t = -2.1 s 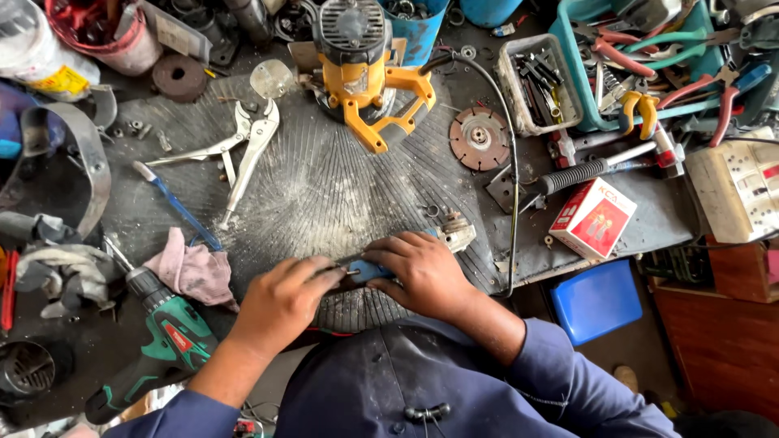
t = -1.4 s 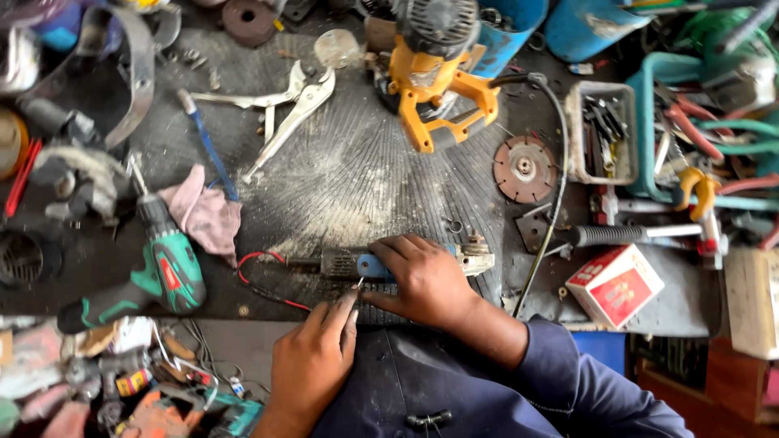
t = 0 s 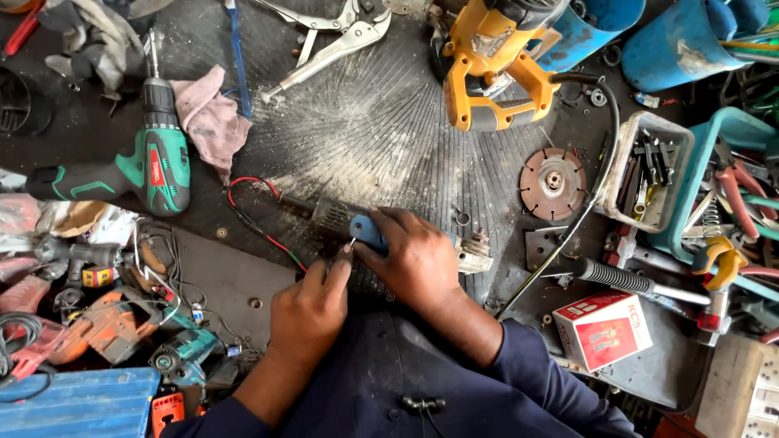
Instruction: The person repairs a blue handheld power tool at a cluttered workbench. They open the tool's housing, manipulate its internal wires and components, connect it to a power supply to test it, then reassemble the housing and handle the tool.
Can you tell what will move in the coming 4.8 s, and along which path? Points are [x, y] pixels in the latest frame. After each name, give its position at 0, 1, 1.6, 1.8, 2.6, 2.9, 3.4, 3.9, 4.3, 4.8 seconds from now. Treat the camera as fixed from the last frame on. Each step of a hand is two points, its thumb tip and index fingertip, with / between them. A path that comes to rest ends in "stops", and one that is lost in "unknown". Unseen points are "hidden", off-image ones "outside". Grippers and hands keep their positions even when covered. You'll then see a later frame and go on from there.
blue angle grinder: [387, 235] [392, 218] [393, 220] [396, 220] [398, 213] [401, 214] [399, 213] [400, 213] [397, 218] [407, 239]
small blue plastic cover: [365, 229] [365, 229] [365, 229] [365, 229] [368, 190] [367, 189] [365, 188] [363, 188] [368, 189] [440, 201]
small yellow screwdriver: [348, 248] [363, 227] hidden hidden hidden hidden hidden hidden hidden [321, 218]
left hand: [339, 275]/[347, 253] [348, 249]/[364, 222] [341, 242]/[348, 221] [343, 231]/[354, 212] [348, 212]/[352, 203] [370, 191]/[376, 188] [355, 209]/[355, 202] [361, 207]/[360, 199] [348, 222]/[356, 203] [334, 220]/[332, 211]
right hand: [357, 248]/[375, 211] [373, 226]/[385, 196] [370, 232]/[381, 202] [370, 227]/[384, 200] [375, 216]/[388, 198] [377, 214]/[392, 205] [379, 212]/[392, 200] [377, 208]/[389, 196] [391, 201]/[402, 196] [456, 219]/[444, 213]

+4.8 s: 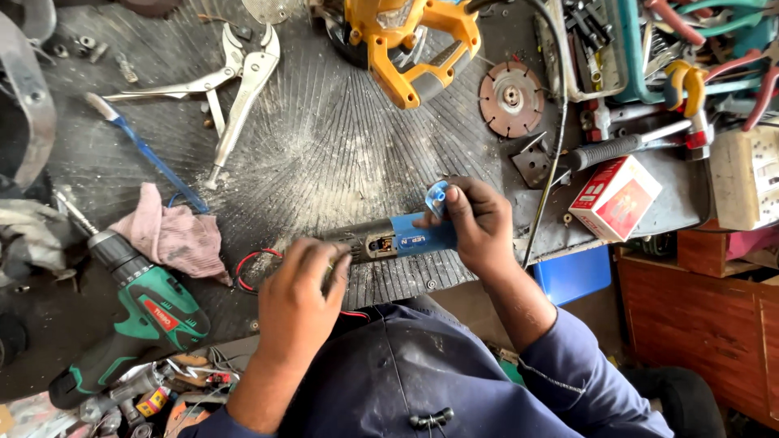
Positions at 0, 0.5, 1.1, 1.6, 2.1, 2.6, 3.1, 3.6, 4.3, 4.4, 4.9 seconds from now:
blue angle grinder: [416, 232] [419, 233] [422, 233] [420, 233] [411, 236] [422, 260] [422, 237] [416, 248] [402, 254] [402, 254] [418, 248]
small blue plastic cover: [438, 197] [458, 181] [463, 187] [464, 193] [310, 158] stops
small yellow screwdriver: [331, 262] [392, 256] [383, 257] [379, 259] [304, 222] [317, 281] [321, 268] [275, 261] stops
green cordless drill: [156, 314] [156, 314] [156, 314] [156, 314] [156, 314] [156, 314] [156, 314] [156, 314] [44, 382] [75, 385] [281, 373]
left hand: [346, 258]/[339, 253] [372, 247]/[369, 251] [381, 265]/[383, 234] [384, 258]/[381, 241] [341, 203]/[335, 203] [333, 296]/[318, 248] [332, 275]/[312, 252] [206, 332]/[133, 286] [128, 395]/[122, 343] [159, 402]/[148, 356] [275, 399]/[254, 378]
right hand: [448, 191]/[433, 190] [474, 178]/[453, 184] [479, 186]/[456, 188] [480, 190]/[455, 189] [420, 190]/[436, 160] [463, 279]/[502, 209] [467, 258]/[485, 211] [400, 244]/[405, 221] [332, 181]/[327, 142] [370, 222]/[363, 184] [375, 268]/[408, 212]

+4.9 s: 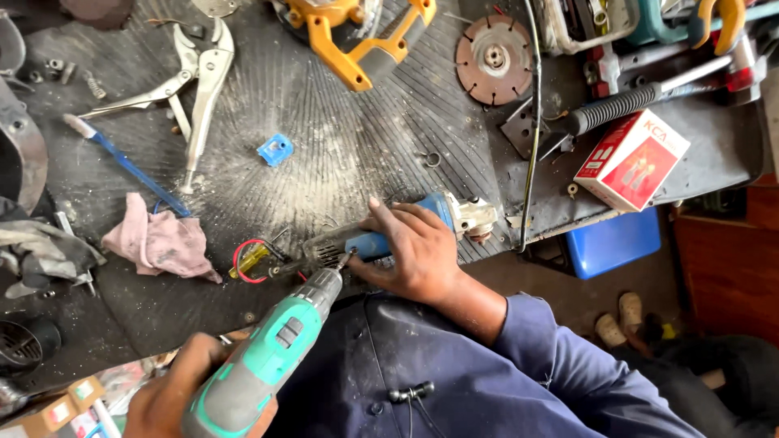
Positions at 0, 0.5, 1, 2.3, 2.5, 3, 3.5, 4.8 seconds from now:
small yellow screwdriver: [254, 257] [254, 257] [254, 257] [197, 252] [323, 263] [345, 264] [357, 264] [363, 264]
green cordless drill: [262, 363] [297, 353] [290, 339] [154, 307] stops
left hand: [259, 386]/[236, 367] [267, 380]/[276, 287] [260, 402]/[294, 271] [223, 258]/[207, 256] [315, 291]/[312, 266] [340, 274]/[328, 270] [364, 290]/[354, 273] [375, 287]/[366, 281]
right hand: [353, 256]/[373, 198] [349, 261]/[362, 204] [353, 263]/[354, 245] [381, 269]/[373, 233] [376, 270]/[364, 229] [373, 268]/[360, 224] [374, 268]/[364, 212] [373, 259]/[359, 214]

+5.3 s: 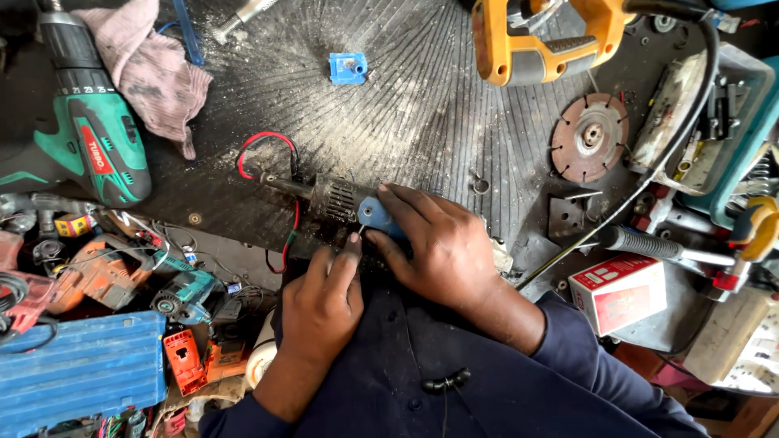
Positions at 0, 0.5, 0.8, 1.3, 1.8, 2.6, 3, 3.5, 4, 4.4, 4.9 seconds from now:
blue angle grinder: [399, 219] [404, 199] [404, 189] [405, 188] [403, 190] [403, 209] [400, 217] [405, 208] [405, 201] [403, 195] [403, 202]
small blue plastic cover: [375, 214] [375, 214] [378, 180] [383, 168] [381, 171] [376, 197] [375, 208] [379, 189] [384, 175] [383, 161] [381, 155]
small yellow screwdriver: [359, 234] [373, 208] [365, 185] [372, 177] [378, 169] [334, 176] [332, 202] [349, 189] [352, 174] [354, 163] [357, 151]
left hand: [351, 266]/[357, 240] [360, 233]/[367, 216] [357, 232]/[358, 211] [361, 192]/[362, 173] [364, 214]/[367, 185] [343, 203]/[344, 185] [326, 215]/[344, 214] [342, 215]/[340, 201] [361, 203]/[351, 186] [359, 182]/[361, 168] [368, 195]/[365, 178]
right hand: [371, 242]/[384, 194] [381, 210]/[390, 175] [383, 199]/[391, 169] [390, 185]/[397, 171] [392, 188]/[393, 163] [381, 214]/[390, 180] [376, 229]/[387, 190] [385, 212]/[391, 178] [392, 194]/[406, 187] [392, 183]/[409, 182] [394, 165]/[410, 171]

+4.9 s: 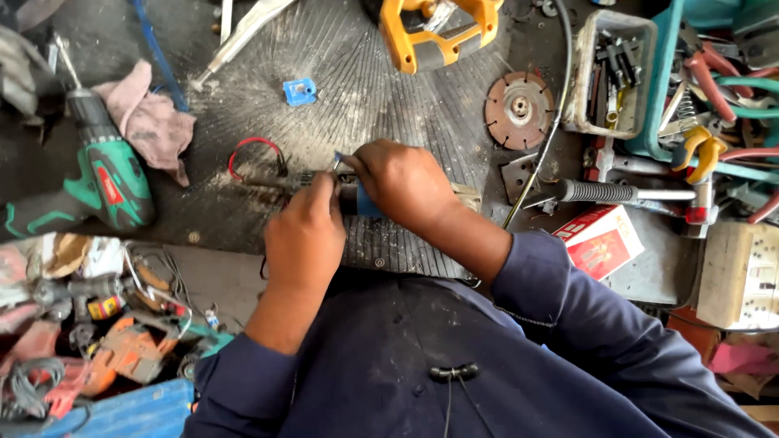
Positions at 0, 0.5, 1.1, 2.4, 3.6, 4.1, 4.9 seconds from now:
blue angle grinder: [371, 198] [368, 211] [364, 216] [388, 220] [387, 226] stops
small blue plastic cover: [342, 159] [351, 176] [322, 69] stops
small yellow screwdriver: [333, 172] [293, 223] [344, 225] [322, 176] [310, 111] stops
red and black wire: [243, 144] [243, 144] [243, 144] [243, 144] [320, 346] [414, 412] [403, 380]
left hand: [336, 193]/[330, 179] [310, 210]/[301, 207] [331, 225]/[328, 216] [344, 179]/[338, 159] [260, 327]/[264, 344] [246, 240]/[268, 237] [271, 311]/[256, 297]
right hand: [350, 161]/[367, 166] [365, 171]/[370, 173] [378, 166]/[381, 140] [400, 263]/[405, 242] [378, 308]/[373, 306] outside [457, 415]/[448, 411]

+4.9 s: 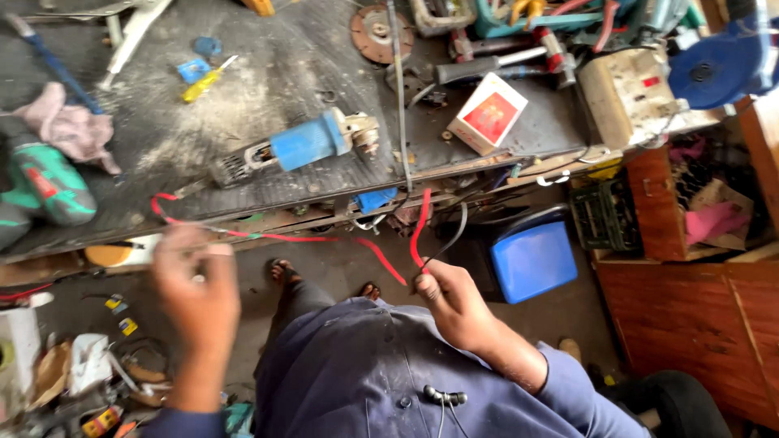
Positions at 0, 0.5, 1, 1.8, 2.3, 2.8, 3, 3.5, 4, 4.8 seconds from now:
red and black wire: [341, 240] [255, 228] [189, 222] [221, 213] [393, 193] [445, 191] [418, 184] [259, 194] [225, 235] [220, 279]
yellow-handled pliers: [526, 7] [526, 7] [526, 7] [526, 7] [526, 7] outside outside [325, 227] [276, 301] [271, 307]
left hand: [217, 246]/[197, 232] [321, 261]/[325, 269] [276, 218]/[292, 228] [326, 196]/[326, 200] [455, 54]/[442, 52] [541, 25]/[525, 28] [511, 17]/outside [342, 225]/[328, 210] [267, 299]/[240, 270] [276, 315]/[260, 303]
right hand: [418, 279]/[415, 289] [334, 271]/[313, 236] [296, 238]/[295, 223] [342, 216]/[345, 210] [428, 184]/[429, 190] [464, 196]/[469, 203] [467, 189]/[465, 199] [374, 205]/[371, 208] [319, 298]/[301, 293] [291, 314]/[310, 305]

